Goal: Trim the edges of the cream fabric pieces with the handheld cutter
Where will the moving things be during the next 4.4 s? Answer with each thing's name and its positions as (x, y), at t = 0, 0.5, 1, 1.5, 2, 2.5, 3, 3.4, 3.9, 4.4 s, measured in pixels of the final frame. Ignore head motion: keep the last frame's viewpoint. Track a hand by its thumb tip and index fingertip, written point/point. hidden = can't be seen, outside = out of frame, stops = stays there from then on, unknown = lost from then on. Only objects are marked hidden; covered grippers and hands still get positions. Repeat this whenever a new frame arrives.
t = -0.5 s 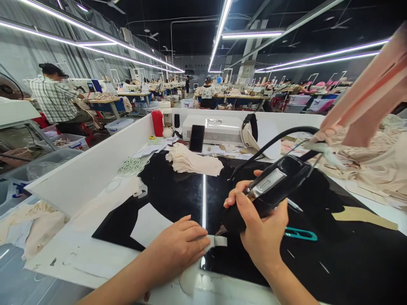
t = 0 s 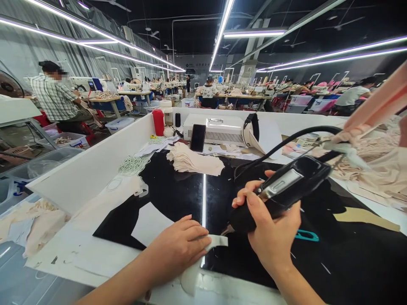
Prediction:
black handheld cutter: (281, 191) (283, 191) (281, 197) (275, 200) (274, 198) (285, 201) (299, 213) (302, 217) (300, 222) (294, 208)
single cream fabric piece: (156, 226) (156, 226) (156, 226) (156, 226) (157, 226) (157, 226) (163, 228) (164, 224) (166, 223) (169, 226)
left hand: (209, 250)/(214, 245) (209, 249)/(213, 245) (209, 249)/(213, 244) (207, 248)/(213, 245) (207, 249)/(213, 244) (207, 250)/(213, 245) (191, 249)/(209, 239) (187, 247)/(202, 247) (205, 270)/(209, 244) (214, 292)/(213, 249)
right hand: (243, 189)/(265, 175) (243, 191)/(266, 175) (241, 197)/(263, 180) (235, 200)/(259, 182) (236, 199)/(257, 183) (244, 200)/(267, 183) (247, 210)/(274, 193) (247, 215)/(278, 200) (243, 217)/(274, 202) (243, 205)/(270, 191)

